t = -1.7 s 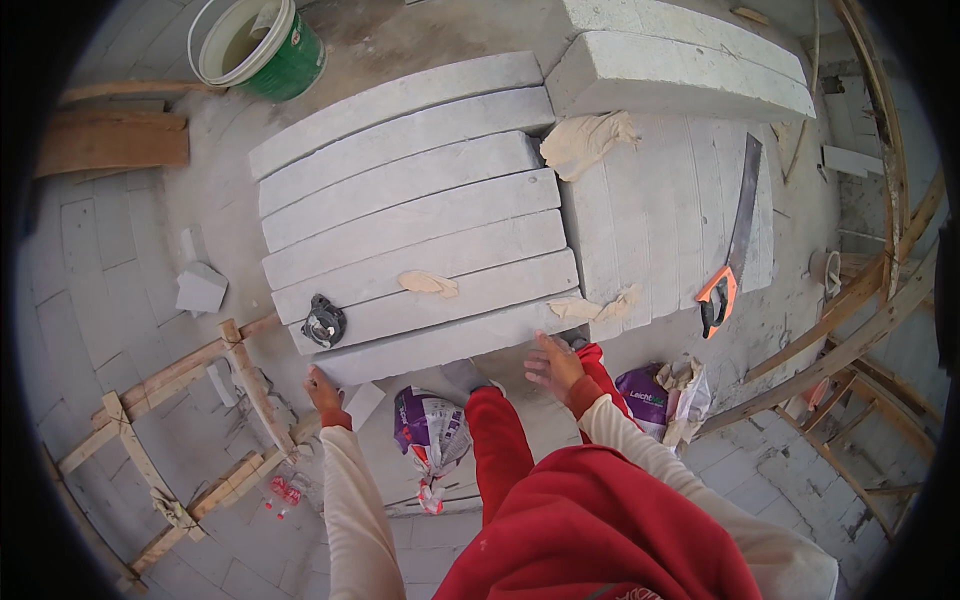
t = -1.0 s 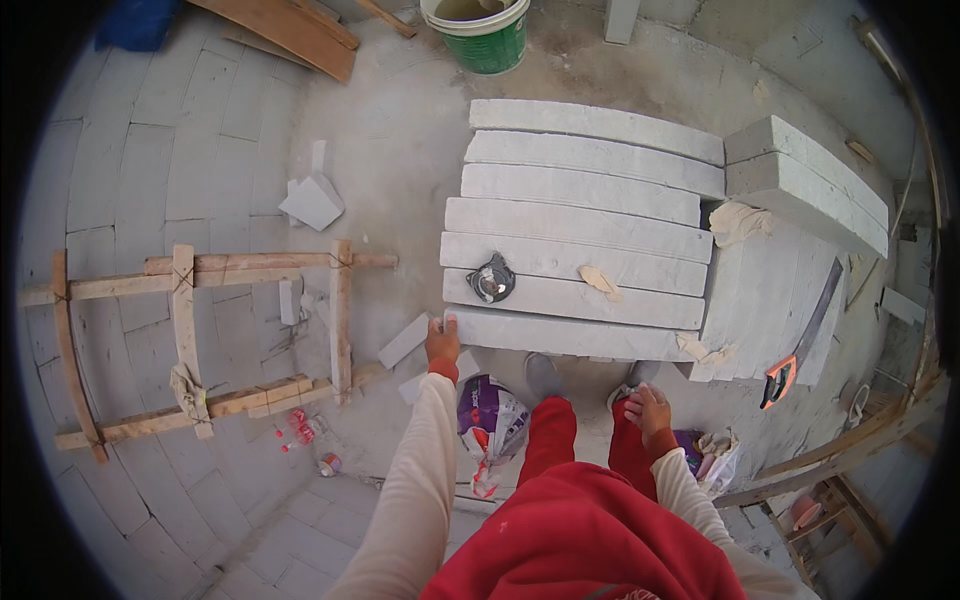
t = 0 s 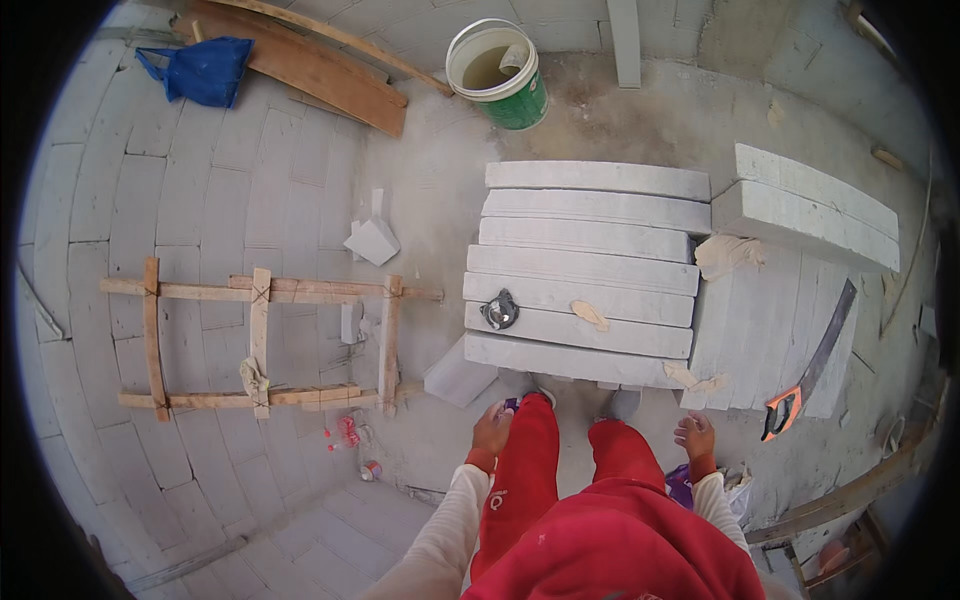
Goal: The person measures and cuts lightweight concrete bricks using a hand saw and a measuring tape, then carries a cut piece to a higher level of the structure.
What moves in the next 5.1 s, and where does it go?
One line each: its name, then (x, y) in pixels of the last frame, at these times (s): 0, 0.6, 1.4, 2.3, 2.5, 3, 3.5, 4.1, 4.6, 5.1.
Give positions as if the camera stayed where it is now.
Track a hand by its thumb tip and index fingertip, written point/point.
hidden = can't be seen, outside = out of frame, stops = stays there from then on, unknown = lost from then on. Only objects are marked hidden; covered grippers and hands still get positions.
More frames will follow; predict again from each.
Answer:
light grey concrete brick: (585, 237) (585, 237) (585, 237) (585, 237) (585, 237) (585, 273) (540, 267) (460, 247) (466, 230) (629, 277)
left hand: (510, 409)/(502, 401) (465, 314)/(459, 305) (466, 309)/(463, 304) (438, 252)/(439, 254) (447, 232)/(451, 237) (497, 246)/(506, 258) (468, 234)/(480, 242) (374, 225)/(381, 235) (362, 182)/(378, 194) (563, 153)/(577, 165)
right hand: (686, 417)/(688, 411) (647, 411)/(653, 405) (585, 421)/(593, 415) (646, 346)/(661, 338) (655, 273)/(679, 267) (693, 243)/(710, 259) (649, 237)/(666, 251) (569, 230)/(585, 239) (597, 255)/(613, 266) (722, 396)/(715, 402)

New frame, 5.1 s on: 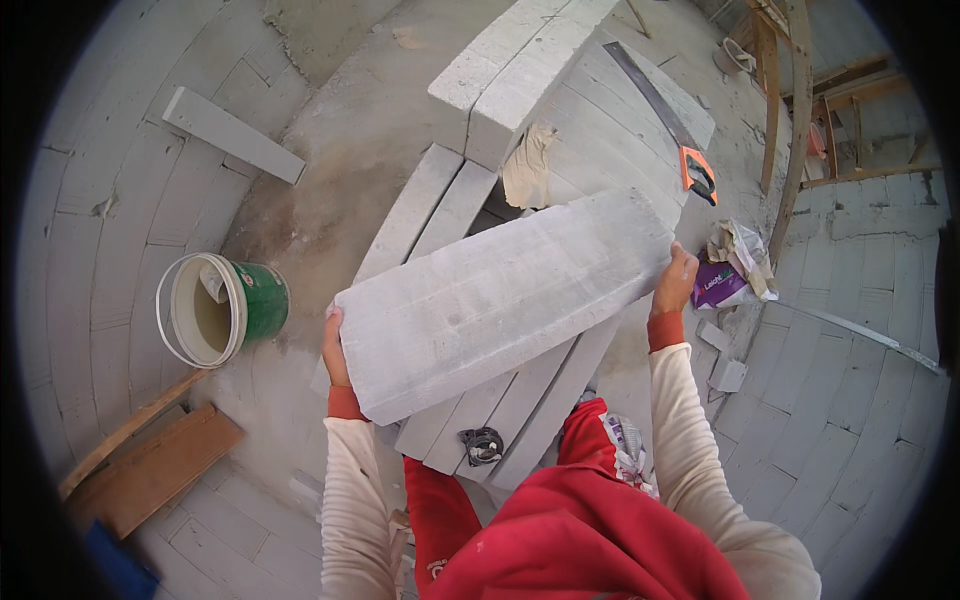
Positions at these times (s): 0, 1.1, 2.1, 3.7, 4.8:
black tape measure with green tape: (482, 446) (482, 446) (418, 447) (341, 397) (342, 398)
left hand: (334, 312)/(355, 300) (384, 404)/(365, 384) (452, 421)/(447, 428) (371, 379)/(374, 386) (371, 381)/(370, 391)
right hand: (674, 245)/(672, 253) (523, 456)/(516, 421) (481, 415)/(484, 418) (648, 295)/(650, 290) (646, 298)/(647, 293)

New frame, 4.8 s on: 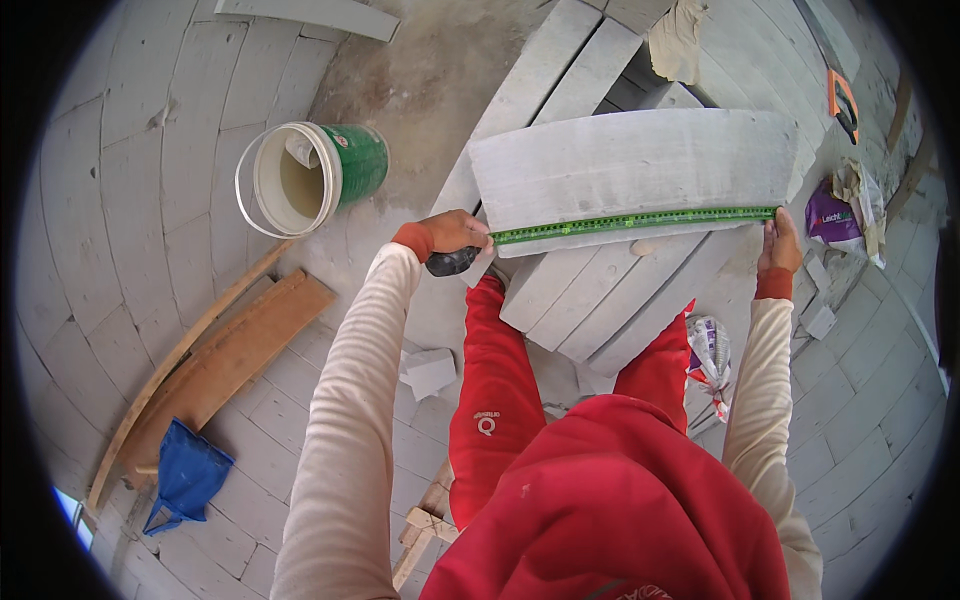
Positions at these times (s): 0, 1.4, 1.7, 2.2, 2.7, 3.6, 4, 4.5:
black tape measure with green tape: (451, 259) (445, 258) (448, 252) (443, 254) (428, 187) (440, 204) (429, 207) (429, 201)
left hand: (488, 244)/(485, 253) (481, 246)/(480, 253) (478, 243)/(476, 251) (480, 242)/(478, 250) (470, 169)/(471, 178) (478, 189)/(479, 197) (468, 195)/(471, 201) (467, 195)/(467, 202)
right hand: (779, 213)/(780, 207) (777, 207)/(777, 203) (772, 224)/(772, 223) (768, 241)/(767, 241) (785, 140)/(785, 138) (788, 160)/(787, 157) (776, 137)/(775, 136) (775, 178)/(775, 179)

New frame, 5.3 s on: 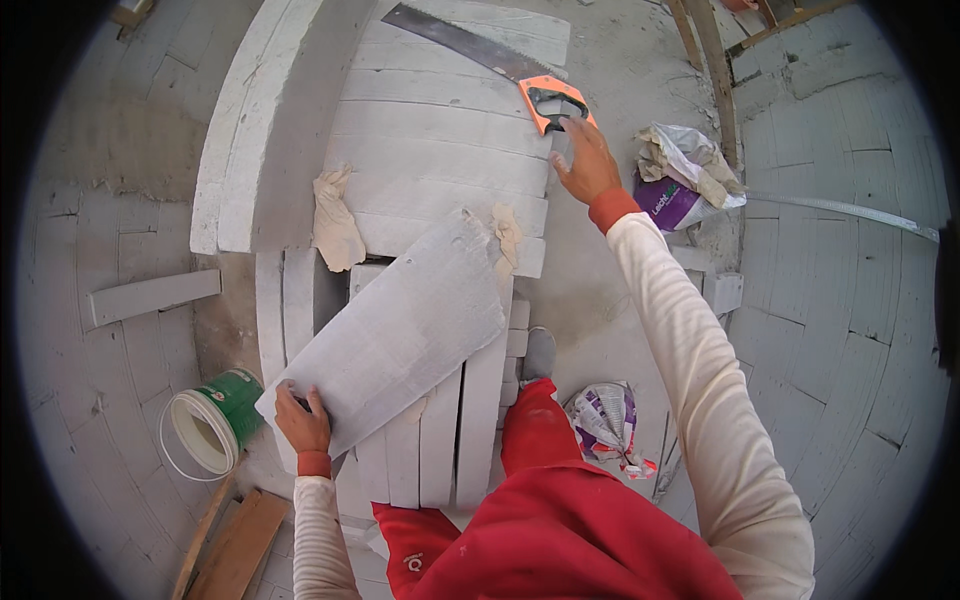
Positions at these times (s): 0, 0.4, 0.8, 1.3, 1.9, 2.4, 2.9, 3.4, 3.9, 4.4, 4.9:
black tape measure with green tape: (300, 403) (313, 418) stops
hand saw with orange handle: (502, 63) (527, 93) (501, 254) (495, 330) (499, 330) (503, 337) (520, 356) (522, 349) (528, 354) (530, 351) (515, 336)
left hand: (307, 386)/(287, 376) (393, 287)/(367, 265) (412, 252)/(397, 249) (469, 301)/(381, 259) unknown
right hand: (559, 153)/(565, 120) (559, 143)/(550, 125) (550, 358)/(561, 349) (538, 404)/(548, 405) (542, 402)/(554, 404) (545, 410)/(556, 410) (563, 426)/(573, 429) (567, 419)/(578, 422) (581, 420)/(590, 423) (583, 417)/(592, 419) (573, 404)/(582, 407)

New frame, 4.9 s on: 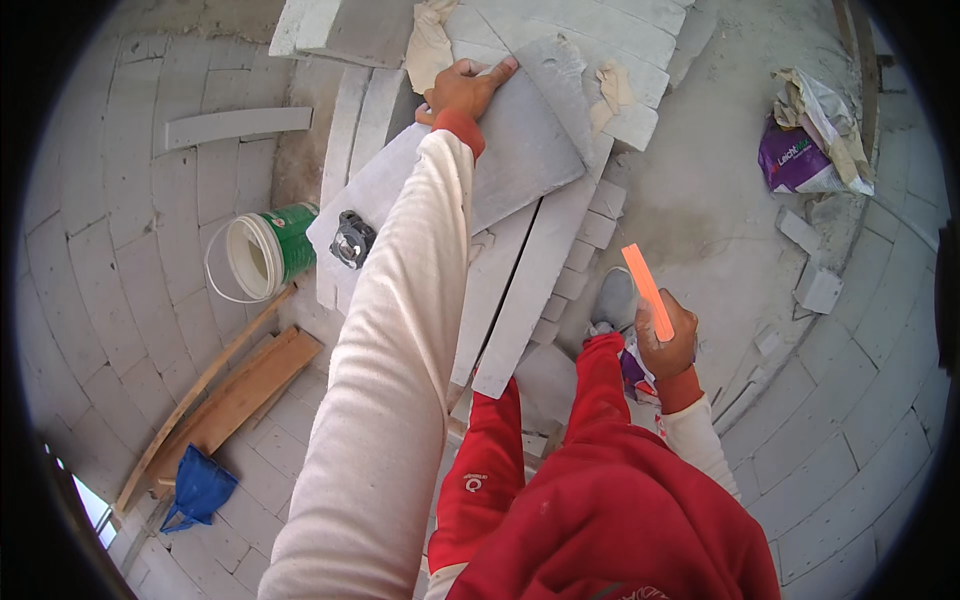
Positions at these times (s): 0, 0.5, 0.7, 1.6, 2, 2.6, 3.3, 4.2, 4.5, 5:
black tape measure with green tape: (353, 240) (353, 240) (353, 240) (353, 240) (353, 240) (353, 240) (359, 252) (464, 336) stops
hand saw with orange handle: (597, 187) (604, 196) (600, 186) (602, 186) (605, 188) (599, 173) (599, 174) (598, 176) (626, 233) (635, 190)
left hand: (515, 66)/(491, 80) (519, 67)/(491, 82) (522, 64)/(490, 77) (520, 63)/(488, 76) (521, 61)/(486, 70) (463, 89)/(443, 80) (384, 245)/(341, 241) (508, 224)/(467, 140) (513, 209)/(489, 119) (510, 198)/(480, 108)
right hand: (639, 308)/(648, 317) (647, 315)/(655, 327) (645, 311)/(655, 322) (638, 305)/(644, 311) (640, 307)/(645, 305) (646, 286)/(652, 293) (655, 281)/(656, 283) (646, 285)/(653, 294) (670, 343)/(673, 346) (692, 306)/(700, 313)

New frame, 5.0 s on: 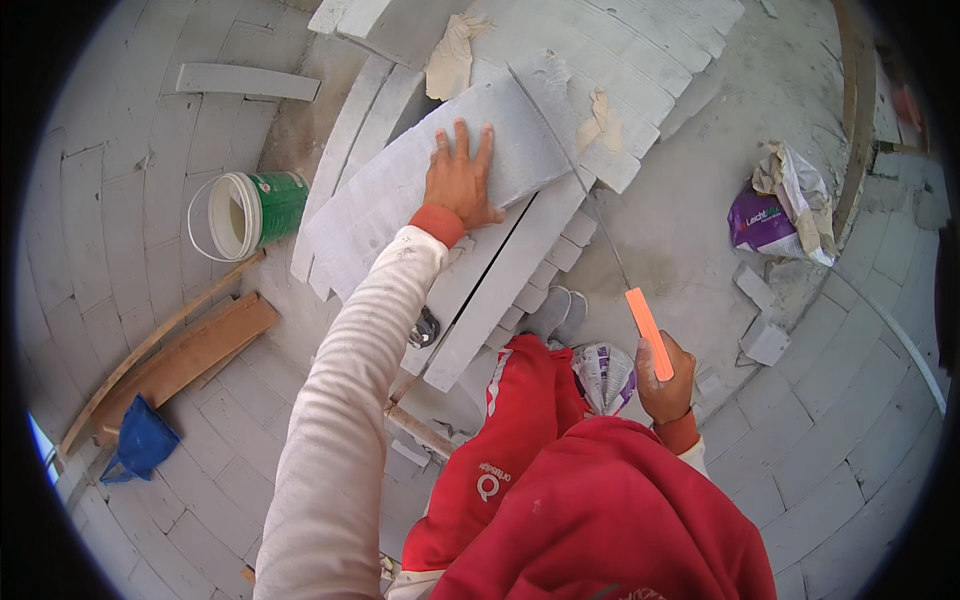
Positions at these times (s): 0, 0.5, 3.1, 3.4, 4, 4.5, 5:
light grey concrete brick: (444, 172) (427, 160) (495, 179) (485, 158) stops
hand saw with orange handle: (605, 228) (593, 194) hidden (609, 100) (603, 101) (643, 142) (660, 168)
left hand: (492, 212)/(485, 127) (472, 195)/(464, 107) (495, 164)/(439, 147) (512, 65)/(495, 70) (504, 61)/(492, 72) stops
right hand: (636, 333)/(642, 341) (636, 308)/(647, 320) unknown

